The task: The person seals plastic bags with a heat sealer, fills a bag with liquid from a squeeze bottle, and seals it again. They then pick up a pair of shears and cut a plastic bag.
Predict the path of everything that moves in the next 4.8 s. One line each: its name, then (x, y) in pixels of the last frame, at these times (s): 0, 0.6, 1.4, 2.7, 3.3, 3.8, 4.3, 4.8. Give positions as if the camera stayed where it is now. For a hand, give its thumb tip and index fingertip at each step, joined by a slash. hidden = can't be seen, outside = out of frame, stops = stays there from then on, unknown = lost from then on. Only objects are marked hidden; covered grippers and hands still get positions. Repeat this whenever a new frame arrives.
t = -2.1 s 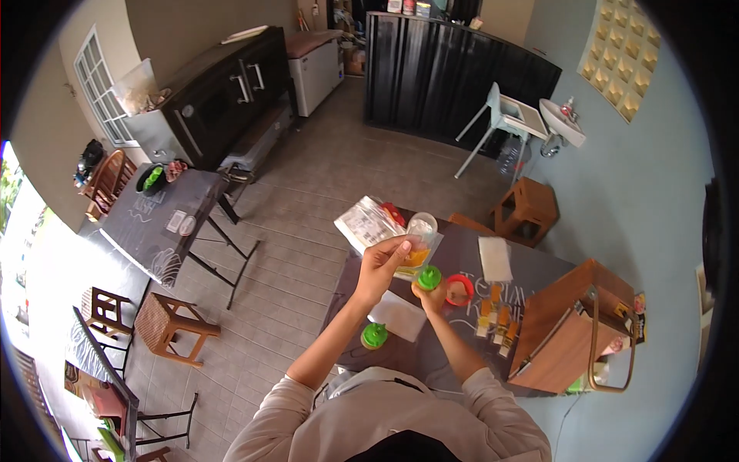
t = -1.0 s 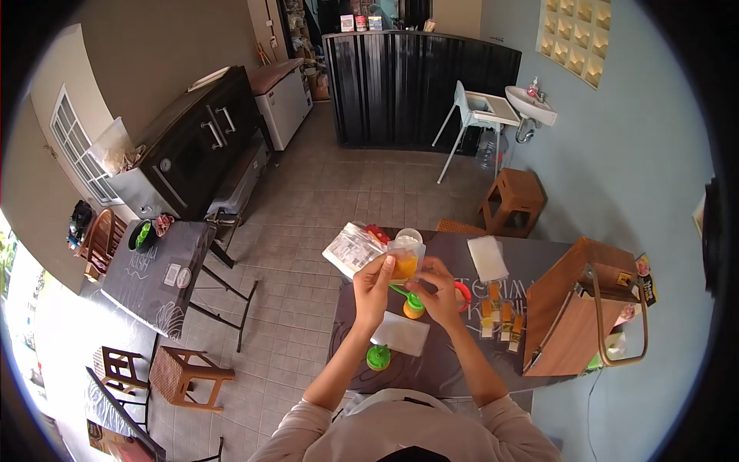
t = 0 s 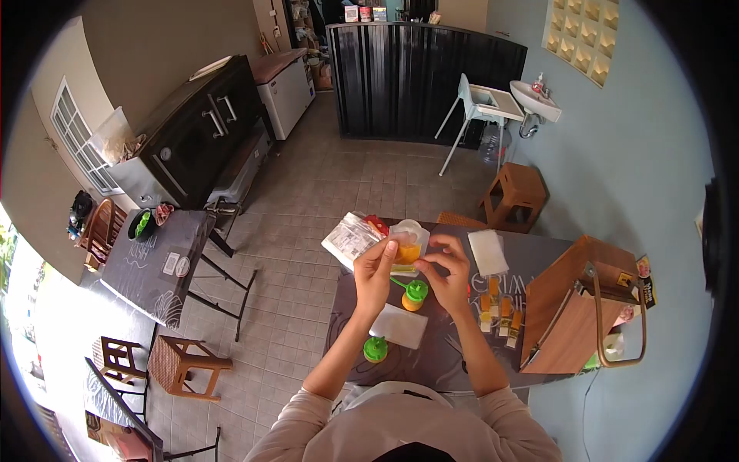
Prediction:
clear pouch with orange liquid: (408, 251) (414, 256) (367, 269) (410, 277) (387, 253) (397, 255) (523, 334) (540, 367)
orange squeeze bottle with green cap and strap: (413, 296) (413, 296) (414, 283) (446, 206) (422, 263) (412, 297) stops
left hand: (392, 245)/(402, 238) (400, 257)/(407, 249) (354, 266)/(361, 260) (398, 273)/(404, 270) (375, 247)/(384, 244) (385, 249)/(394, 250) (514, 338)/(516, 329) (536, 369)/(534, 360)
right hand: (415, 267)/(421, 253) (427, 253)/(428, 247) (406, 288)/(418, 274) (450, 219)/(432, 202) (408, 272)/(420, 255) (401, 303)/(420, 288) (550, 380)/(568, 372) (621, 352)/(627, 353)

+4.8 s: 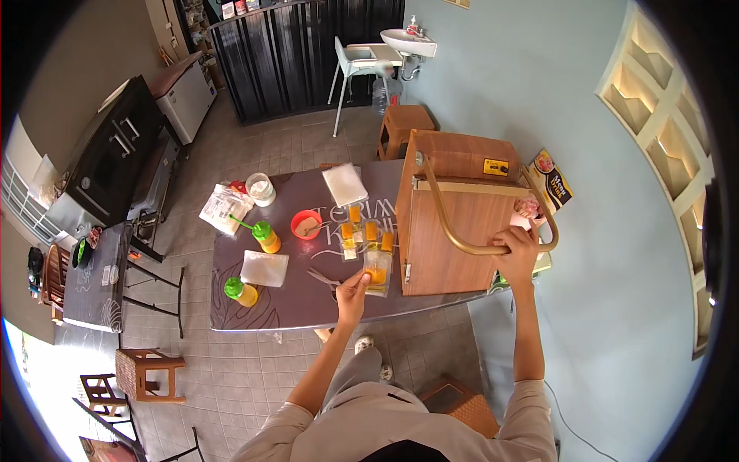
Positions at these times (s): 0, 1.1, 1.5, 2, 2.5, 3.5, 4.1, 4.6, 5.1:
clear pouch with orange liquid: (378, 274) (437, 203) (436, 212) (439, 205) stops
left hand: (367, 275)/(368, 267) (432, 196)/(433, 197) (431, 198)/(432, 198) (432, 199)/(435, 200) (433, 199)/(436, 205) stops
right hand: (494, 240)/(501, 239) (508, 113)/(527, 126) (511, 184)/(528, 195) (502, 223)/(512, 229) (498, 231)/(509, 238) (496, 238)/(505, 245) stops

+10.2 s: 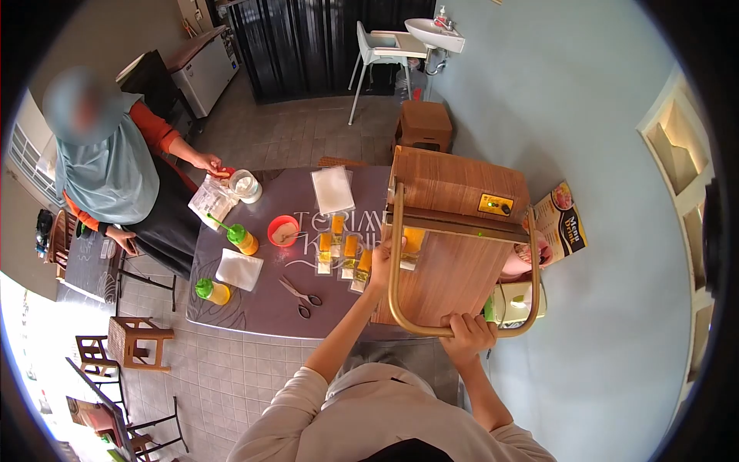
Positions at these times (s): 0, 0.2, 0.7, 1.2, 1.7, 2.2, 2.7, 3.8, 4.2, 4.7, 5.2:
right hand: (453, 317)/(455, 327) (454, 316)/(456, 327) (458, 315)/(464, 332) (519, 205)/(523, 218) (516, 222)/(520, 237) (495, 277)/(500, 292) (475, 306)/(478, 317) (466, 312)/(470, 324) (460, 316)/(464, 325) stops

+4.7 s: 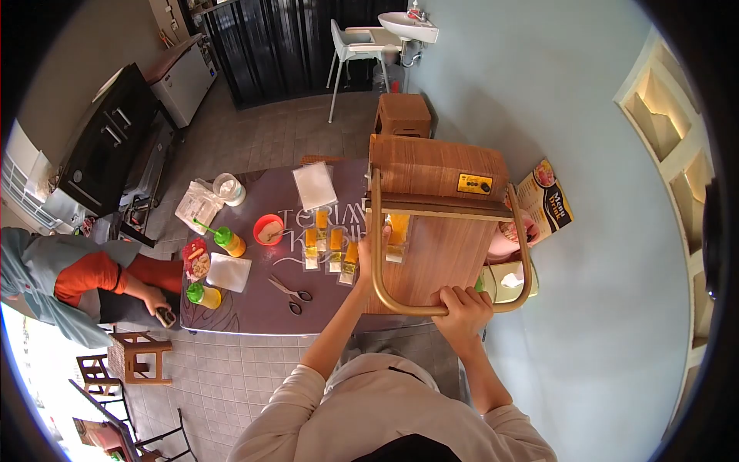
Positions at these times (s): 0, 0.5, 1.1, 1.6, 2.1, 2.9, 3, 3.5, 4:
clear pouch with orange liquid: (397, 234) (398, 234) (396, 234) (396, 234) (396, 234) (395, 236) (396, 237) (397, 236) (347, 278)
left hand: (388, 227)/(383, 245) (387, 227)/(385, 244) (387, 228)/(385, 246) (388, 227)/(387, 244) (389, 229)/(385, 244) (390, 229)/(385, 246) (389, 229)/(385, 247) (387, 233)/(386, 235) (336, 280)/(340, 278)
right hand: (445, 295)/(449, 305) (444, 296)/(448, 305) (446, 293)/(447, 310) (444, 292)/(446, 312) (444, 293)/(445, 311) (444, 295)/(445, 312) (444, 296)/(445, 312) (470, 261)/(476, 281) (442, 301)/(449, 309)

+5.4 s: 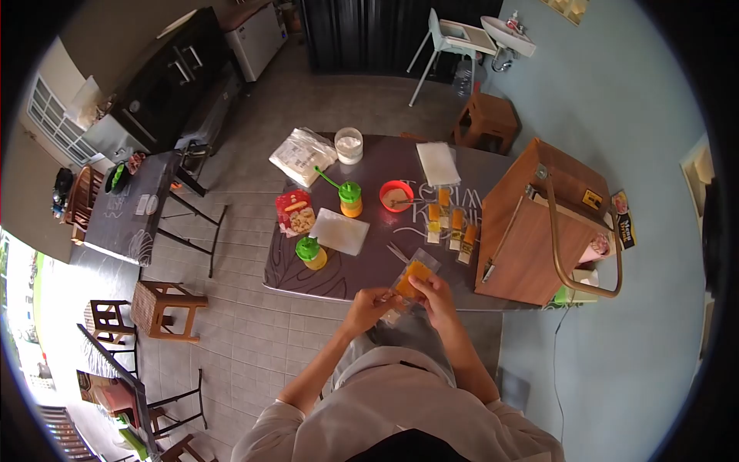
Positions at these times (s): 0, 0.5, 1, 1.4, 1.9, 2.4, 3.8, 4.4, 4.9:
clear pouch with orange liquid: (410, 283) (402, 258) (434, 241) (449, 221) stops
red printed snack packet: (296, 214) (296, 214) (296, 214) (296, 214) (295, 212) (295, 211) (263, 200) (292, 208) (285, 203)
empty clear plastic bag: hidden hidden hidden hidden hidden (338, 231) (343, 234) (358, 236) (371, 235)
left hand: (398, 298)/(399, 298) (381, 268)/(385, 269) (399, 261)/(395, 259) (360, 240)/(364, 235) (294, 224)/(279, 219) (286, 221)/(280, 216) (264, 215)/(268, 216) (286, 220)/(289, 228) (288, 215)/(284, 212)
right hand: (414, 278)/(413, 273) (415, 247)/(411, 244) (434, 233)/(433, 232) (445, 230)/(459, 215) (393, 268)/(399, 248) (358, 262)/(367, 242) (365, 243)/(369, 245) (384, 245)/(382, 247) (401, 225)/(400, 228)

